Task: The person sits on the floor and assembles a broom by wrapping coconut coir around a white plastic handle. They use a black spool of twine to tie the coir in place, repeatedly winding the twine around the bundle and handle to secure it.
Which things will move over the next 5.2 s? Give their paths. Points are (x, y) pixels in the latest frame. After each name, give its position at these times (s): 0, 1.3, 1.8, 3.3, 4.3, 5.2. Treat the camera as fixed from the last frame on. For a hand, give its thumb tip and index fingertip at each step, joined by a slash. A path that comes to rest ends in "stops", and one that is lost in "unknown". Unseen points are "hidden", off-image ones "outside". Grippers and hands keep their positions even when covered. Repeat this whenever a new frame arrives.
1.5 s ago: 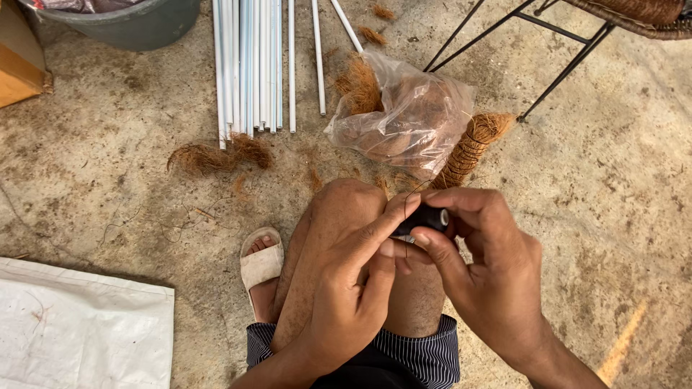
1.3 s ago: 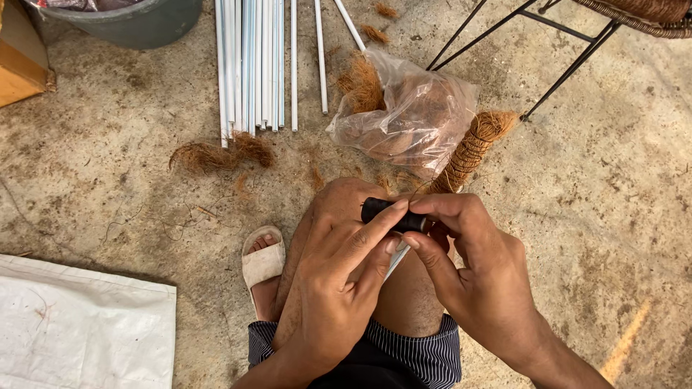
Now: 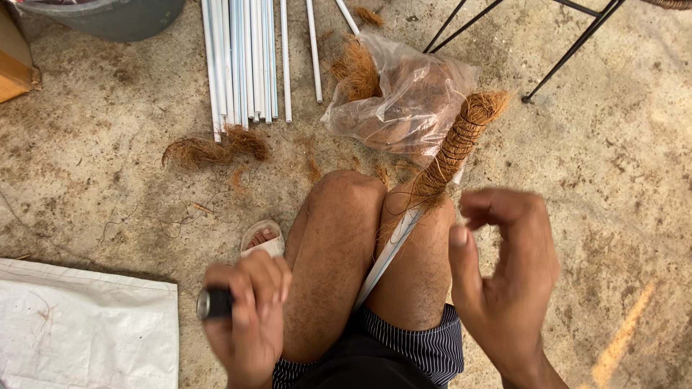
black twine spool: (216, 303) hidden hidden (435, 258) (463, 300) (472, 296)
coir-wrapped white broom handle: (422, 200) (422, 200) (422, 200) (422, 200) (411, 204) (386, 204)
left hand: (245, 303)/(250, 301) outside (366, 302)/(371, 264) (409, 244)/(410, 238) (418, 207)/(419, 183) (393, 205)/(413, 203)
right hand: (466, 218)/(467, 205) (445, 370)/(439, 316) (363, 300)/(362, 291) (466, 270)/(452, 237) (453, 290)/(445, 299) (417, 297)/(414, 308)

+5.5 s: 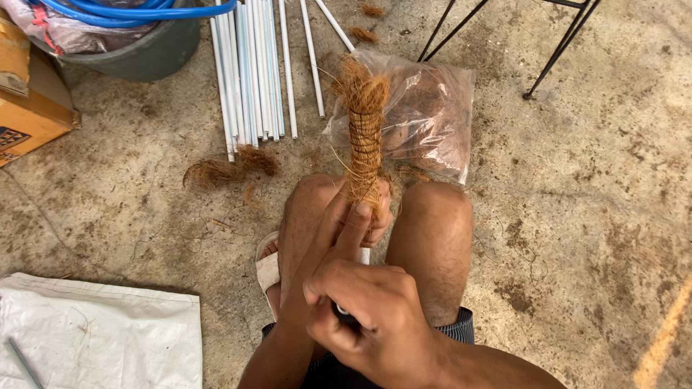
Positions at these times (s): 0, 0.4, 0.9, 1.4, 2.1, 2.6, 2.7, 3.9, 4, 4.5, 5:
black twine spool: (345, 313) (467, 257) (483, 199) (438, 167) (405, 143) (407, 143) (407, 147) (387, 180) (384, 182) (391, 168) (397, 189)
coir-wrapped white broom handle: (364, 200) (333, 216) (323, 227) (337, 244) (340, 171) (347, 183) (347, 187) (353, 190) (354, 190) (351, 187) (347, 191)
left hand: (362, 216)/(382, 215) (323, 218)/(351, 221) (313, 231)/(337, 244) (328, 250)/(346, 260) (321, 124)/(348, 129) (334, 143)/(353, 156) (332, 145)/(352, 159) (343, 160)/(367, 164) (343, 160)/(368, 161) (343, 152)/(362, 148) (350, 161)/(357, 169)
right hand: (324, 297)/(319, 303) (427, 253)/(417, 266) (458, 216)/(468, 225) (460, 187)/(469, 194) (397, 130)/(389, 126) (437, 108)/(429, 134) (434, 104)/(429, 131) (361, 171)/(373, 197) (358, 174)/(369, 198) (371, 158)/(367, 169) (401, 171)/(391, 172)

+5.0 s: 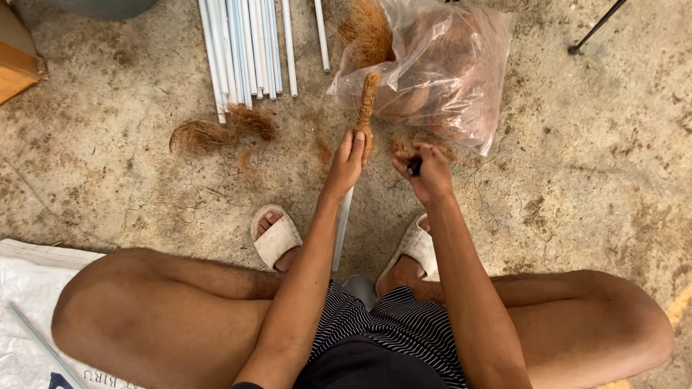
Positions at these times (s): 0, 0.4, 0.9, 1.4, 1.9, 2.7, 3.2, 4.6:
black twine spool: (414, 165) (389, 173) (385, 176) stops
coir-wrapped white broom handle: (355, 162) (347, 167) (301, 180) (294, 184) (281, 176) stops
fluffy golden coir wad: (367, 32) (367, 32) (367, 32) (367, 32) (350, 2) (368, 94) (356, 118) (359, 123)
left hand: (361, 132)/(369, 141) (358, 155)/(355, 154) (310, 177)/(295, 174) (301, 161)/(282, 148) (333, 124)/(333, 112) (353, 106)/(339, 96) (328, 125)/(331, 129) (340, 129)/(332, 122)
right hand: (420, 144)/(409, 144) (381, 172)/(380, 170) (359, 170)/(367, 162) (368, 65)/(365, 58) (373, 28)/(382, 9) (407, 80)/(388, 83) (366, 122)/(362, 123) (352, 146)/(351, 129)

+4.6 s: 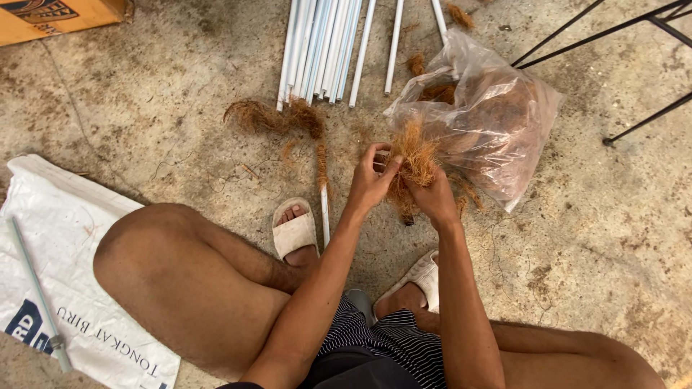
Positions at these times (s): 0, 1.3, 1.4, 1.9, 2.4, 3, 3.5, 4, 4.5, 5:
fluffy golden coir wad: (412, 160) (387, 261) stops
dark brown coir clump: (253, 115) (253, 115) (253, 115) (246, 116) (274, 118) (337, 39) (417, 48) stops
dark brown coir clump: (304, 118) (304, 118) (304, 118) (304, 118) (299, 114) (357, 47) (429, 56) stops
small coir tuft: (288, 151) (288, 151) (288, 151) (288, 151) (288, 151) (288, 151) (288, 151) (297, 156) (270, 123) (368, 138)
left hand: (398, 161)/(390, 152) (386, 188)/(387, 187) (375, 177)/(376, 177) (270, 130)/(257, 116) (301, 117)/(280, 113) (358, 55)/(348, 40) (347, 93)/(346, 71) (297, 172)/(291, 150) (273, 128)/(273, 128) (371, 164)/(357, 145)
right hand: (404, 180)/(407, 164) (387, 186)/(391, 173) (399, 183)/(394, 175) (412, 215)/(406, 210) (410, 221)/(405, 216) (417, 223)/(412, 217) (438, 219)/(433, 206) (459, 222)/(457, 212) (455, 227)/(451, 219) (368, 230)/(381, 210)

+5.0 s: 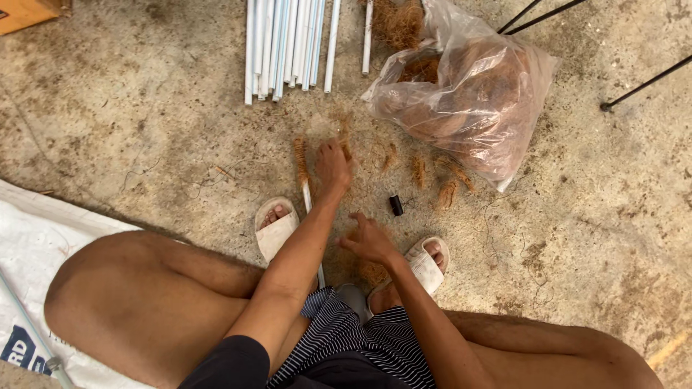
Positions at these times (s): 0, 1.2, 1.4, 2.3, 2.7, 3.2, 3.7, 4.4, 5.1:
small coir tuft: (342, 130) (363, 152) (363, 152) (369, 143) stops
small coir tuft: (419, 170) (419, 170) (418, 165) (416, 180) (419, 167) (419, 167) (419, 167) (419, 167) (395, 178)
left hand: (348, 157)/(331, 138) (370, 161)/(371, 162) (371, 160)/(365, 160) (400, 182)/(404, 170) (392, 175)/(394, 172) (392, 182)/(395, 178) (400, 191)/(404, 189) (412, 194)/(415, 188) (385, 175)/(387, 154)
right hand: (349, 232)/(362, 208) (432, 185)/(431, 181) (416, 186)/(408, 180) (448, 189)/(430, 179) (576, 213)/(576, 208) (442, 198)/(444, 185) (438, 181)/(440, 177) (529, 217)/(540, 206) (404, 210)/(400, 191)

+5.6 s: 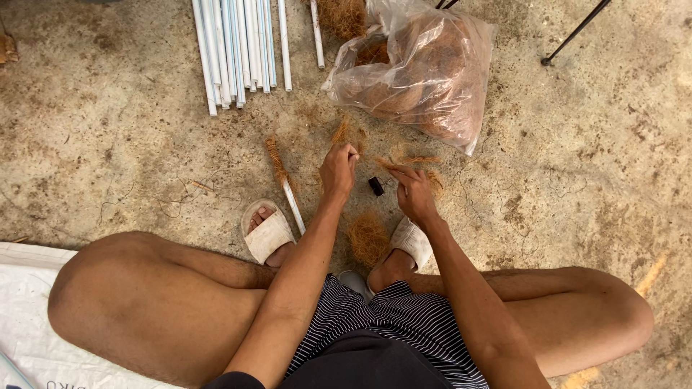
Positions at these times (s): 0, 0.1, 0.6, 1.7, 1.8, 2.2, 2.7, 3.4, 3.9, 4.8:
small coir tuft: (387, 162) (400, 158) (391, 156) (389, 154) (373, 150) (373, 150) (373, 150) (373, 150) (365, 141) (368, 139)
small coir tuft: (436, 179) (436, 179) (436, 179) (436, 179) (436, 179) (436, 179) (439, 176) (417, 150) (383, 140) (403, 136)
left hand: (356, 154)/(355, 157) (352, 149)/(351, 154) (373, 153)/(373, 144) (350, 116)/(350, 122) (360, 115)/(358, 121) (413, 200)/(415, 200) (401, 188)/(402, 188) (358, 158)/(360, 146) (365, 164)/(366, 152) (372, 139)/(370, 140)
right hand: (404, 184)/(392, 172) (409, 182)/(398, 168) (408, 180)/(394, 167) (407, 179)/(393, 165) (409, 175)/(396, 164) (420, 194)/(419, 209) (443, 191)/(451, 179) (420, 160)/(421, 146) (384, 146)/(392, 143) (402, 140)/(394, 140)

